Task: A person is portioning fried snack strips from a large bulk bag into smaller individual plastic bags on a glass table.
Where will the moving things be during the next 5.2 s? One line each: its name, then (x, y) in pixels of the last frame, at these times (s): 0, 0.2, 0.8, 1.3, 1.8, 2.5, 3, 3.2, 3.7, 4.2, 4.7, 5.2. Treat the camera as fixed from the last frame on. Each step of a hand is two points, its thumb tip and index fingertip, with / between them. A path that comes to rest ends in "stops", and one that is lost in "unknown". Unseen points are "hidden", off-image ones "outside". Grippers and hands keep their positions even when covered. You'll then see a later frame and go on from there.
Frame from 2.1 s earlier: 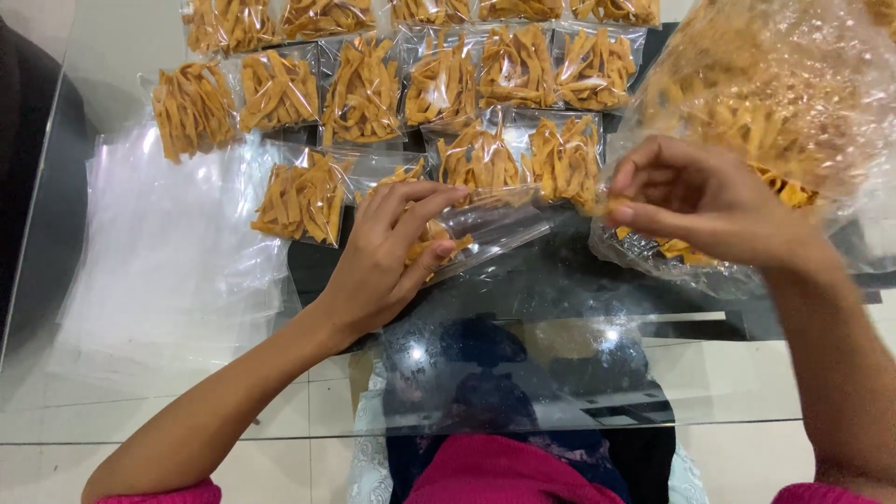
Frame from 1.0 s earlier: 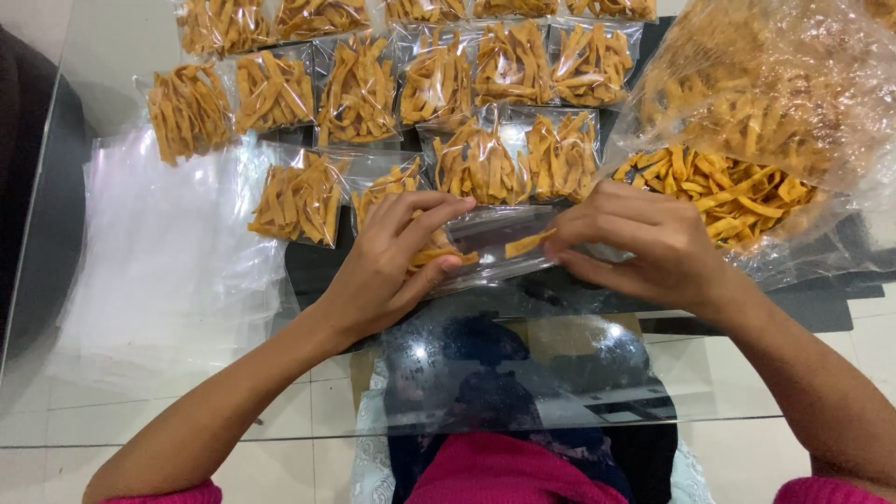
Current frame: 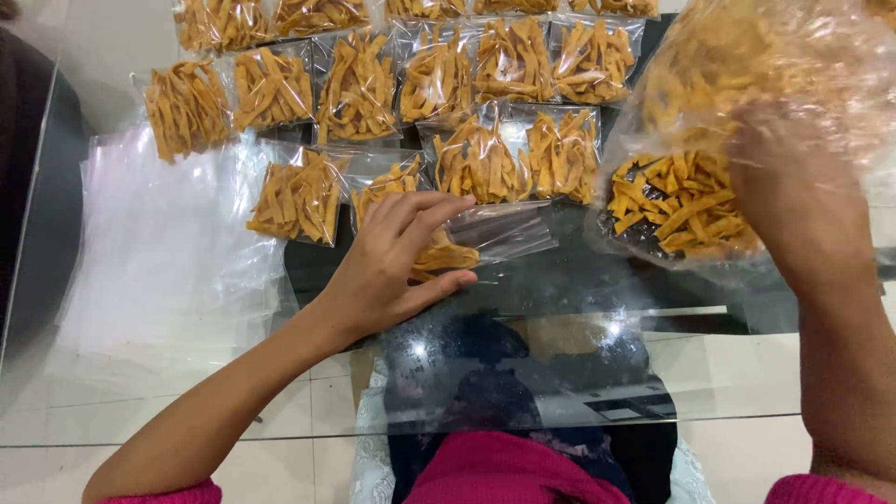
small clear bag of snack strips: (473, 241) (471, 239) (469, 238) (471, 239) (471, 239) (474, 238) (471, 238) (472, 238) (471, 234) (470, 237) (460, 223) (466, 225)
fried snack strip: hidden hidden hidden hidden (598, 215) (530, 225) (476, 245) (477, 245) (478, 243) (480, 245) (474, 232) (476, 239)
long thin fried snack strip: hidden hidden hidden hidden hidden hidden hidden hidden (673, 162) (591, 195) (599, 181) (549, 193)
left hand: (474, 279)/(469, 204) (475, 284)/(468, 204) (462, 262)/(466, 203) (463, 263)/(468, 202) (465, 263)/(465, 201) (462, 259)/(464, 201) (461, 255)/(462, 201) (461, 254)/(463, 200) (459, 256)/(463, 200) (459, 256)/(461, 200) (451, 245)/(446, 189) (465, 258)/(454, 191)
right hand: (730, 157)/(736, 164) (712, 138)/(719, 142) (732, 92)/(739, 81) (692, 131)/(725, 81) (642, 175)/(633, 160) (558, 229)/(573, 196) (619, 200)/(633, 206) (662, 197)/(658, 167) (702, 114)/(699, 157) (624, 167)/(640, 160) (658, 164)/(676, 161) (606, 202)/(619, 185)

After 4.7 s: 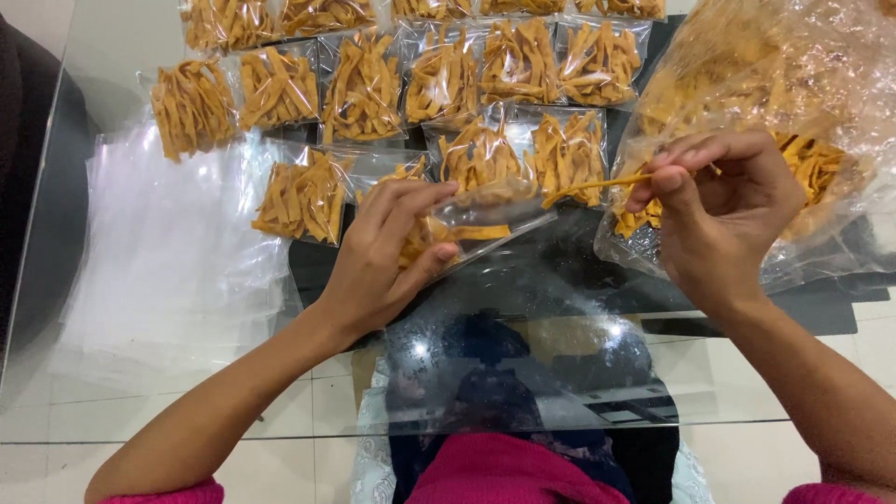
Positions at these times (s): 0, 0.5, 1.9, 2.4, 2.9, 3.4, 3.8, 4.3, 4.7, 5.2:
small clear bag of snack strips: (465, 224) (470, 225) (534, 193) (489, 208) (498, 190) (495, 209) (492, 207) (500, 208) (505, 212) (502, 246)
filled snack packet: (391, 176) (391, 176) (391, 176) (394, 215) (396, 216) (390, 211) stops
long thin fried snack strip: (605, 183) (555, 195) hidden hidden hidden hidden hidden hidden hidden hidden
left hand: (456, 245)/(451, 189) (469, 258)/(459, 191) (446, 235)/(467, 197) (452, 249)/(428, 199) (447, 255)/(432, 169) (450, 242)/(418, 188) (439, 240)/(428, 202) (449, 246)/(432, 219) (453, 258)/(450, 217) (444, 250)/(471, 208)
right hand: (665, 167)/(682, 164) (611, 205)/(625, 188) (654, 219)/(649, 204) (550, 263)/(531, 234) (560, 233)/(555, 185) (553, 246)/(539, 189) (549, 255)/(535, 192) (541, 268)/(526, 212) (540, 270)/(526, 223) (548, 287)/(516, 233)

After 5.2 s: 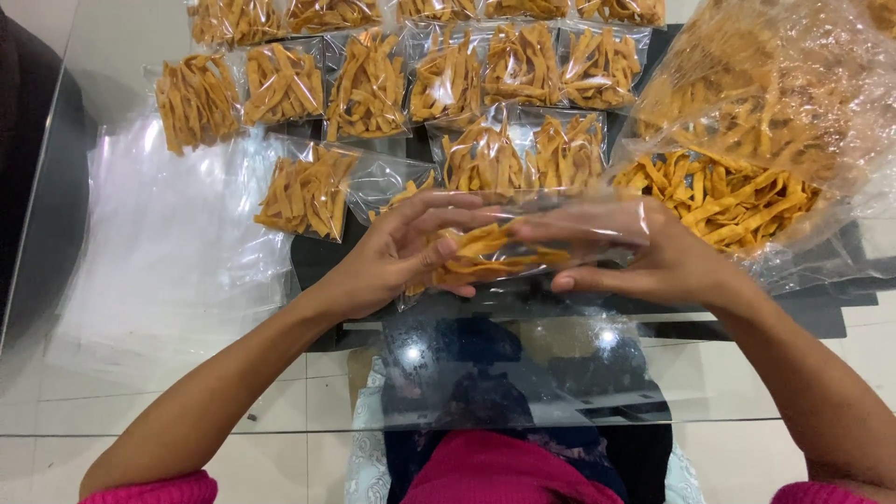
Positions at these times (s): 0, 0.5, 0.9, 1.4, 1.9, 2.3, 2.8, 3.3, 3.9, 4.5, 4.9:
small clear bag of snack strips: (511, 241) (499, 235) (469, 185) (450, 171) (456, 174) (459, 173) (461, 174) (467, 181) (492, 205) (448, 162) (447, 167)
filled snack packet: (399, 203) (405, 223) (433, 245) stops
fried snack strip: hidden hidden hidden hidden hidden hidden hidden (606, 217) (547, 220) hidden hidden
left hand: (455, 244)/(481, 204) (438, 222)/(453, 187) (412, 194)/(417, 160) (397, 176)/(404, 148) (396, 177)/(405, 150) (395, 177)/(405, 153) (397, 179)/(408, 154) (399, 184)/(414, 157) (422, 203)/(437, 182) (396, 169)/(401, 133) (413, 187)/(398, 131)
right hand: (556, 282)/(526, 229) (552, 273)/(536, 240) (638, 212)/(640, 201) (664, 170)/(625, 124) (669, 193)/(666, 187) (736, 123)/(740, 107) (684, 143)/(685, 142) (652, 201)/(637, 202) (588, 220)/(579, 197) (650, 213)/(641, 202) (663, 202)/(659, 196)

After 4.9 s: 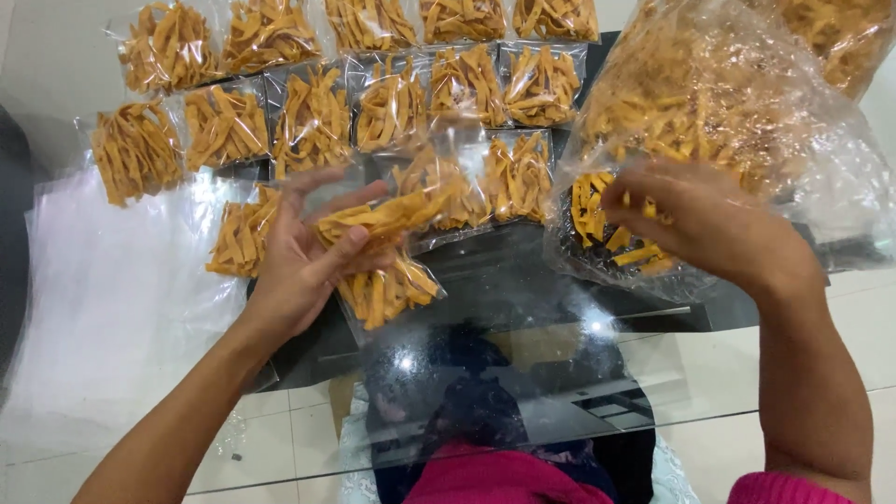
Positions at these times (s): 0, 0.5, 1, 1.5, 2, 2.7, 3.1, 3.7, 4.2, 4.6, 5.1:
small clear bag of snack strips: (395, 207) (392, 210) (422, 239) (438, 255) (383, 189) (384, 194) (395, 207) (428, 241) (452, 264) (446, 260) (441, 259)
filled snack packet: (381, 283) (354, 256) (332, 230) (322, 226) stops
fried snack strip: hidden (542, 244) (511, 221) hidden hidden hidden hidden hidden hidden hidden hidden
left hand: (362, 231)/(341, 176) (361, 240)/(333, 179) (382, 263)/(374, 205) (388, 270)/(388, 208) (347, 233)/(332, 175) (353, 235)/(338, 176) (363, 246)/(347, 182) (387, 269)/(378, 204) (409, 291)/(408, 231) (405, 289)/(400, 221) (409, 292)/(401, 224)
right hand: (610, 220)/(607, 212) (569, 240)/(557, 225) (547, 221)/(553, 209) (546, 249)/(515, 229) (634, 235)/(608, 223) (632, 169)/(626, 155) (620, 161)/(618, 139) (542, 227)/(549, 217) (515, 269)/(489, 253) (554, 270)/(477, 258) (526, 304)/(472, 260)

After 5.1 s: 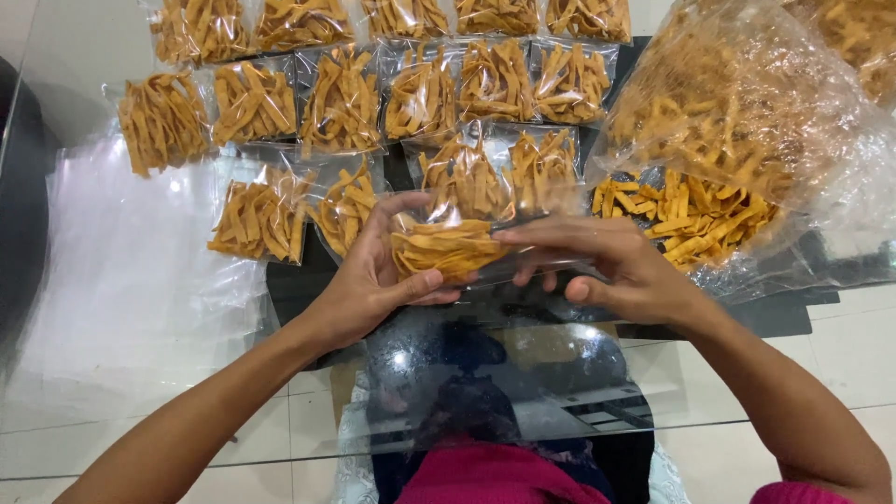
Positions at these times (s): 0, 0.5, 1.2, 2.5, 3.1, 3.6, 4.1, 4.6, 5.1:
small clear bag of snack strips: (473, 246) (483, 250) (539, 214) (570, 223) (573, 215) (567, 218) (484, 182) (390, 161) (407, 184)
filled snack packet: (260, 214) (260, 214) (276, 222) (288, 201) stops
left hand: (438, 278)/(431, 210) (440, 278)/(437, 212) (310, 192)/(242, 127) (266, 212)/(227, 187) (269, 214)/(239, 194) (265, 265)/(194, 222) (425, 229)/(408, 159) (358, 196)/(347, 148) (356, 197)/(360, 162)
right hand: (561, 295)/(504, 249) (535, 272)/(522, 265) (593, 226)/(593, 216) (650, 207)/(642, 187) (664, 193)/(658, 177) (652, 192)/(647, 178) (579, 216)/(558, 202) (691, 211)/(670, 200) (679, 191)/(676, 172)

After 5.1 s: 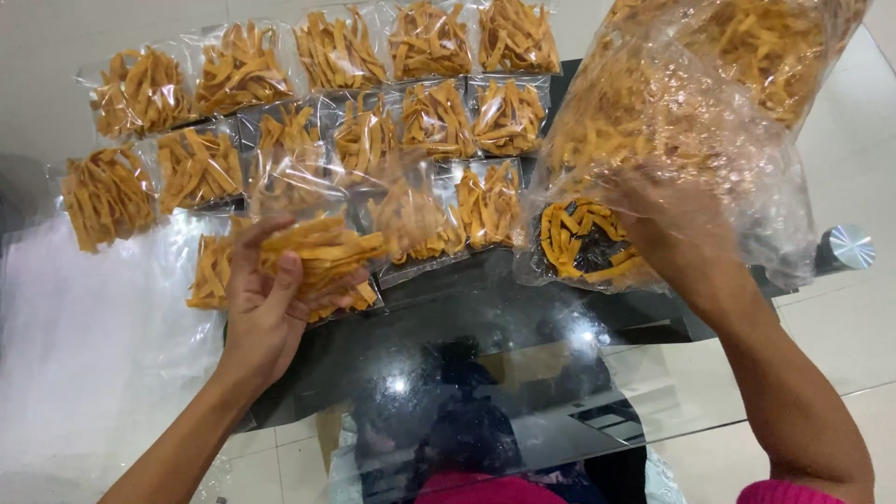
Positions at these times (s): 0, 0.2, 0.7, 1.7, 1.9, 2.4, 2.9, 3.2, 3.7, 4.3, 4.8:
small clear bag of snack strips: (343, 238) (358, 250) (397, 281) (378, 260) (380, 262) (385, 265) (390, 267) (389, 266) (388, 267) (408, 288) (341, 240)
fried snack strip: hidden hidden hidden hidden hidden hidden hidden hidden (606, 223) (472, 253) hidden
left hand: (291, 258)/(293, 222) (300, 264)/(309, 240) (355, 306)/(344, 267) (337, 292)/(320, 252) (339, 293)/(325, 249) (352, 301)/(343, 261) (356, 302)/(345, 263) (356, 302)/(346, 263) (357, 301)/(345, 264) (377, 323)/(368, 278) (330, 295)/(325, 245)
right hand: (612, 209)/(608, 191) (597, 199)/(604, 185) (543, 267)/(554, 254) (578, 200)/(573, 196) (574, 186)/(574, 179) (646, 161)/(639, 145) (583, 177)/(569, 158) (587, 176)/(591, 193) (623, 176)/(623, 198) (510, 258)/(512, 240) (561, 243)/(540, 240)

